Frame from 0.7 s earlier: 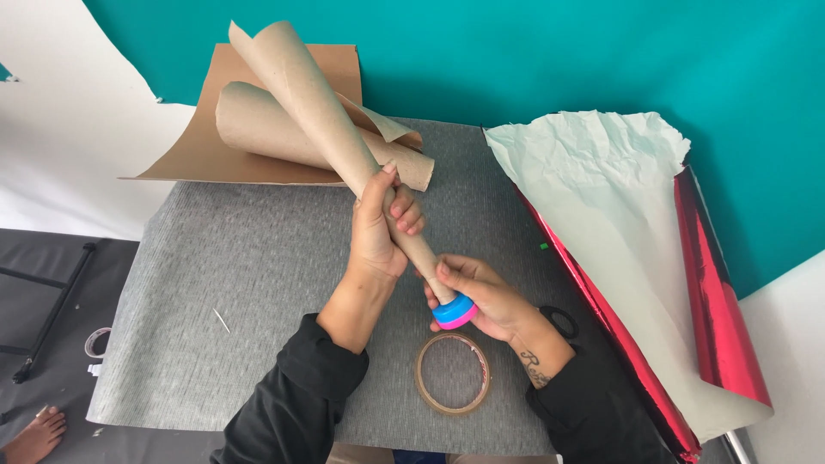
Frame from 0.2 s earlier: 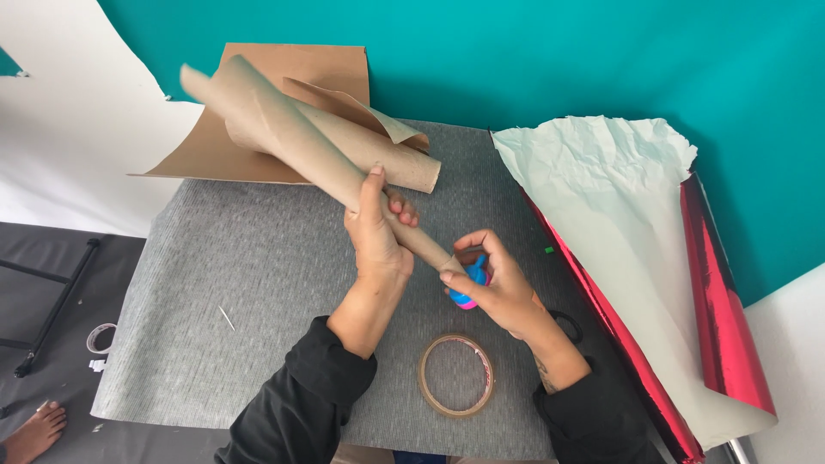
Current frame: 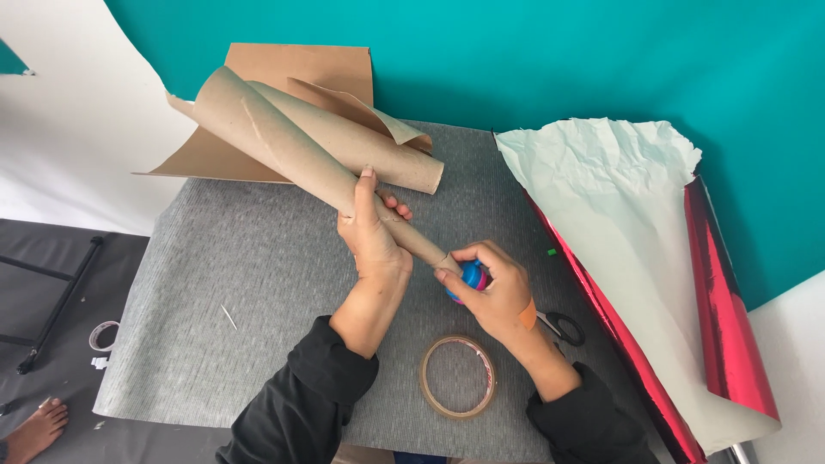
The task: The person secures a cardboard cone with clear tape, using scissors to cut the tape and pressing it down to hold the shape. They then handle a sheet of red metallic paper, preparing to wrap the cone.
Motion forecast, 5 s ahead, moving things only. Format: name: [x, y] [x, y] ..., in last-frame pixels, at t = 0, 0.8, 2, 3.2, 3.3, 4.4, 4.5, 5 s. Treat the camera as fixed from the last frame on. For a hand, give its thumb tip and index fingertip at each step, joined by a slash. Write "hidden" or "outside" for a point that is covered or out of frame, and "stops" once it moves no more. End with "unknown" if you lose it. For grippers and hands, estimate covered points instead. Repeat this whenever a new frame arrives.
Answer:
long cardboard cone: [322, 170] [364, 146] [390, 205] [550, 394] [595, 356] [452, 378] [449, 374] [472, 367]
blue and pink plastic mouthpiece: [470, 277] hidden [524, 306] outside outside [663, 444] [657, 437] [631, 407]
red metallic paper sheet with white back: [634, 264] [634, 264] [634, 264] [634, 264] [634, 264] [408, 298] [401, 299] [424, 315]
left hand: [372, 168]/[370, 187] [415, 177]/[407, 179] [297, 130]/[286, 126] [440, 277]/[479, 266] [489, 245]/[510, 227] outside/[428, 420] outside/[446, 433] outside
right hand: [440, 275]/[452, 260] [447, 252]/[454, 238] [476, 285]/[483, 268] outside outside outside/[577, 411] [563, 442]/[554, 393] [581, 421]/[566, 378]

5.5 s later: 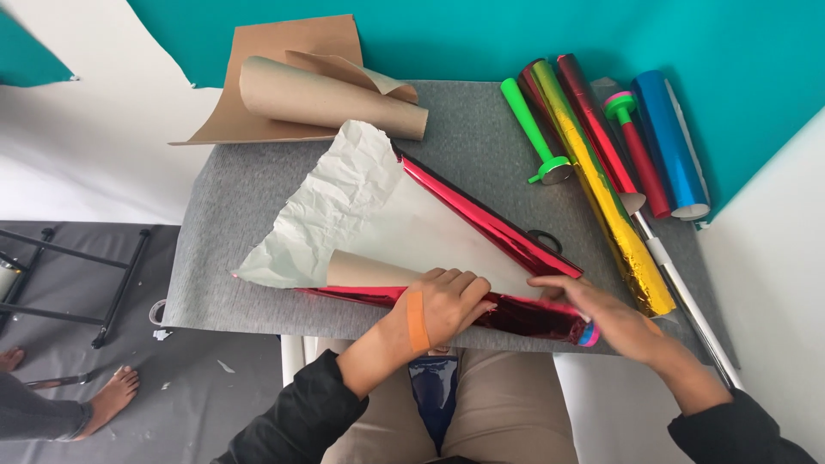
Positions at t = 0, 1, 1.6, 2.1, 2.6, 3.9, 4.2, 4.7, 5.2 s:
long cardboard cone: [400, 277] [376, 249] [398, 280] [381, 272] [366, 269] hidden hidden hidden hidden
blue and pink plastic mouthpiece: [588, 334] [580, 302] [587, 310] hidden hidden [562, 301] [562, 302] [555, 309] hidden
red metallic paper sheet with white back: [406, 238] [414, 232] [402, 237] [399, 235] [393, 229] [387, 223] [390, 214] stops
left hand: [491, 304]/[478, 294] [519, 320]/[526, 296] [516, 298]/[516, 296] [514, 313]/[519, 300] [517, 299]/[514, 303] [510, 281]/[507, 280] [518, 275]/[516, 273] [526, 290]/[522, 288] [545, 269]/[542, 266]
right hand: [572, 289]/[531, 282] [548, 284]/[553, 278] [542, 314]/[552, 303] [537, 313]/[552, 306] [534, 307]/[546, 313] [539, 308]/[543, 278] [538, 304]/[541, 283] [519, 318]/[543, 288] [530, 308]/[538, 283]

